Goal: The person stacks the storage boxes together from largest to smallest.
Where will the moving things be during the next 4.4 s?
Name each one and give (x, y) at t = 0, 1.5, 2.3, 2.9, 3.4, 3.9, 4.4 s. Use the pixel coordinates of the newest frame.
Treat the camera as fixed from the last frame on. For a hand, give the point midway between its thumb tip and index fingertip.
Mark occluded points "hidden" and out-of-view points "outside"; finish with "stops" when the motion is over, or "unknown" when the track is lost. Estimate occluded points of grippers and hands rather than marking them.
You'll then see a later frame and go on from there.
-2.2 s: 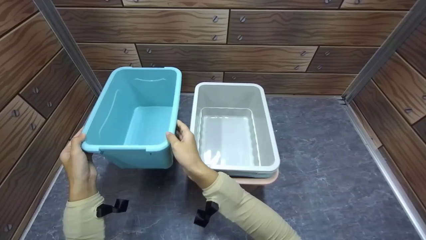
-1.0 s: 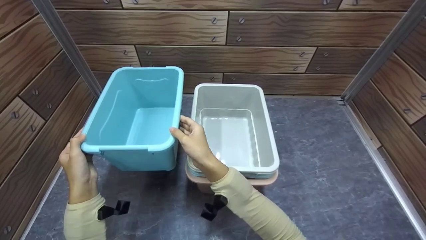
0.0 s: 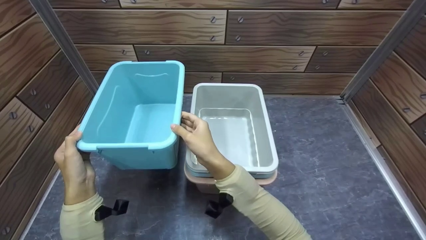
turquoise plastic storage box: (136, 115) (136, 111) (136, 110) (134, 108) (134, 107) stops
left hand: (93, 130) (92, 125) (89, 123) (85, 121) (84, 120) stops
right hand: (183, 123) (185, 119) (186, 116) (186, 115) (189, 113) (191, 110) (193, 107)

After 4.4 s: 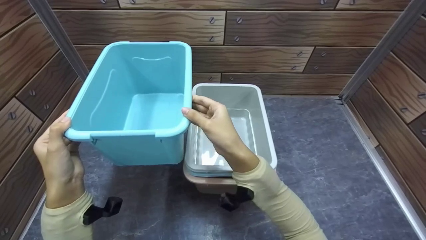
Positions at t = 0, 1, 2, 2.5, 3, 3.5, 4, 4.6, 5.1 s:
turquoise plastic storage box: (134, 104) (137, 100) (146, 99) (149, 99) (151, 98) (158, 101) (160, 101) (165, 101) (172, 100)
left hand: (82, 117) (81, 113) (91, 110) (94, 110) (97, 111) (104, 110) (106, 110) (113, 111) (120, 105)
right hand: (192, 107) (196, 105) (206, 104) (209, 103) (212, 104) (216, 105) (218, 99) (223, 87) (229, 84)

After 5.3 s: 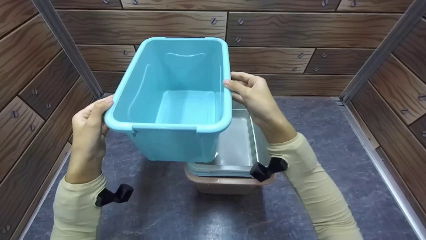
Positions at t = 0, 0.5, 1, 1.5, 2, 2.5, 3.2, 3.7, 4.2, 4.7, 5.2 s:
turquoise plastic storage box: (174, 99) (177, 99) (186, 100) (197, 100) (208, 101) (216, 102) (225, 103) (232, 102) (236, 103) (238, 105) (238, 107)
left hand: (124, 102) (127, 101) (136, 102) (146, 103) (157, 105) (165, 107) (174, 108) (182, 108) (187, 111) (190, 114) (192, 117)
right hand: (231, 84) (234, 85) (242, 85) (253, 85) (263, 86) (270, 87) (278, 87) (285, 87) (287, 88) (287, 91) (286, 93)

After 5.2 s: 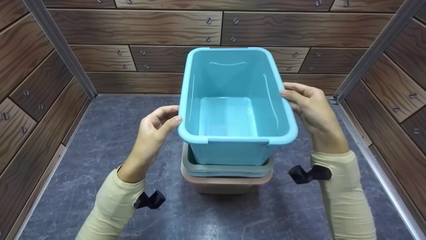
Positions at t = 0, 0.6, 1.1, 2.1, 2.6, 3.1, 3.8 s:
turquoise plastic storage box: (234, 107) (234, 109) (233, 111) (232, 113) (232, 115) stops
left hand: (189, 118) (190, 121) (191, 124) (193, 127) (193, 129) (194, 131) (194, 133)
right hand: (281, 93) (279, 97) (277, 101) (274, 105) (274, 107) (272, 110) (272, 112)

